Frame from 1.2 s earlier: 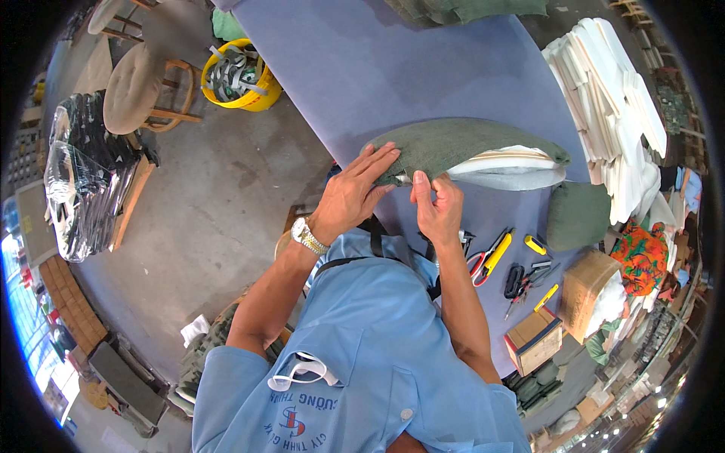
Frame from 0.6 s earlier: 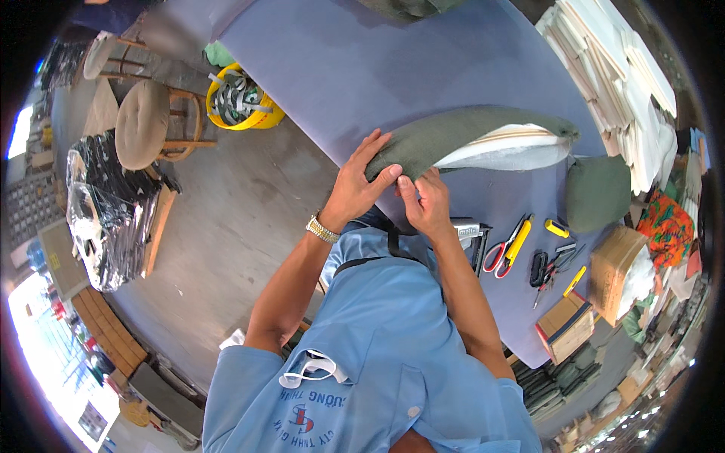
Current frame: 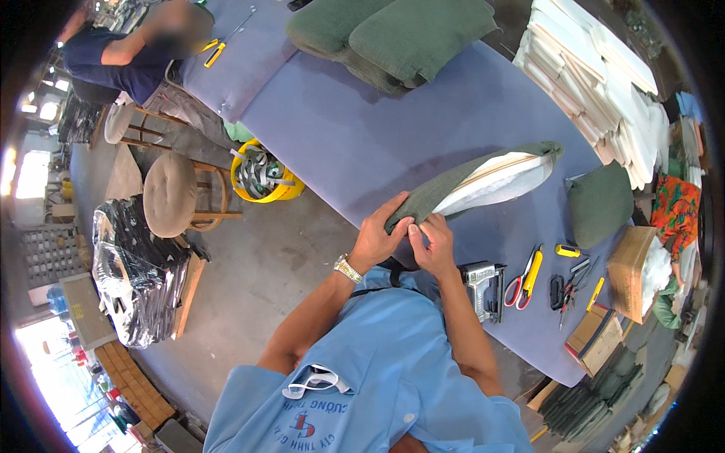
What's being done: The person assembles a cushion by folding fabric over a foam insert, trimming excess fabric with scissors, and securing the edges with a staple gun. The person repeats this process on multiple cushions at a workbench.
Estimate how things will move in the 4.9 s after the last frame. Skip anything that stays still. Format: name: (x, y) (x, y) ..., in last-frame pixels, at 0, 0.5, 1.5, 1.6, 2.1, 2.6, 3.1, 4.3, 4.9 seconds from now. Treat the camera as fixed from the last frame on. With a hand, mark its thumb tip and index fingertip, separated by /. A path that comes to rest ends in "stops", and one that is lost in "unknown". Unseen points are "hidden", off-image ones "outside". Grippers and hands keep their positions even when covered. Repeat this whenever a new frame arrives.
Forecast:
green fabric cushion with open edge: (476, 181) (472, 184) (464, 195) (464, 196) (466, 192) (468, 198) (480, 195) (473, 207) (449, 248)
silver pneumatic staple gun: (484, 285) (486, 280) (449, 264) (448, 265) (441, 262) (437, 272) (479, 284) (493, 287) (493, 287)
left hand: (409, 221)/(403, 194) (421, 223)/(412, 193) (424, 239)/(419, 202) (422, 241)/(419, 203) (414, 245)/(416, 202) (411, 256)/(420, 207) (418, 238)/(413, 198) (425, 266)/(431, 226) (371, 309)/(379, 266)
right hand: (413, 231)/(412, 230) (477, 293)/(500, 278) (435, 279)/(447, 240) (435, 279)/(446, 241) (429, 278)/(434, 238) (426, 281)/(434, 242) (468, 294)/(487, 265) (545, 192)/(538, 210) (520, 225)/(513, 234)

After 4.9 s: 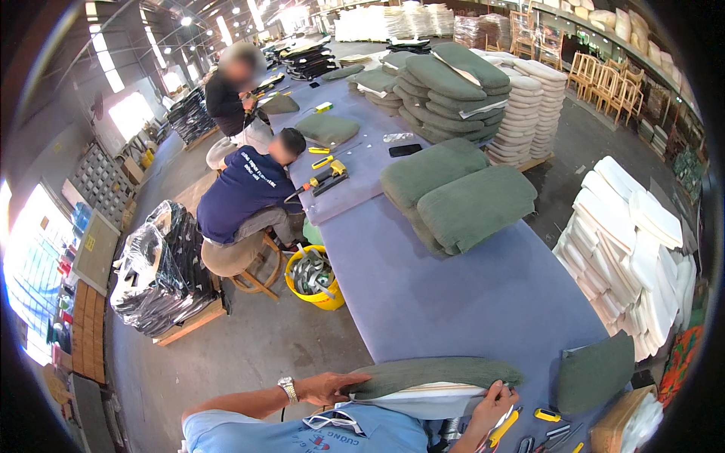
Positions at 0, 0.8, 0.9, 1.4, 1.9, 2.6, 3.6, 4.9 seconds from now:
green fabric cushion with open edge: (433, 385) (439, 389) (439, 387) (446, 391) (432, 381) (448, 387) (461, 380) (451, 381)
silver pneumatic staple gun: (451, 431) (451, 431) (451, 431) (451, 431) (448, 431) (495, 437) (480, 426) (453, 440)
left hand: (347, 405)/(371, 377) (501, 368)/(503, 364) (498, 370)/(503, 365) (485, 399)/(500, 371) (485, 397)/(499, 368) (493, 390)/(503, 367) (472, 393)/(498, 365) (473, 397)/(499, 367)
right hand: (503, 383)/(496, 391) (498, 387)/(483, 394) (498, 386)/(483, 394) (493, 393)/(482, 400) (467, 422)/(471, 417) (481, 437)/(488, 435) (475, 426)/(489, 416) (442, 443)/(464, 435)

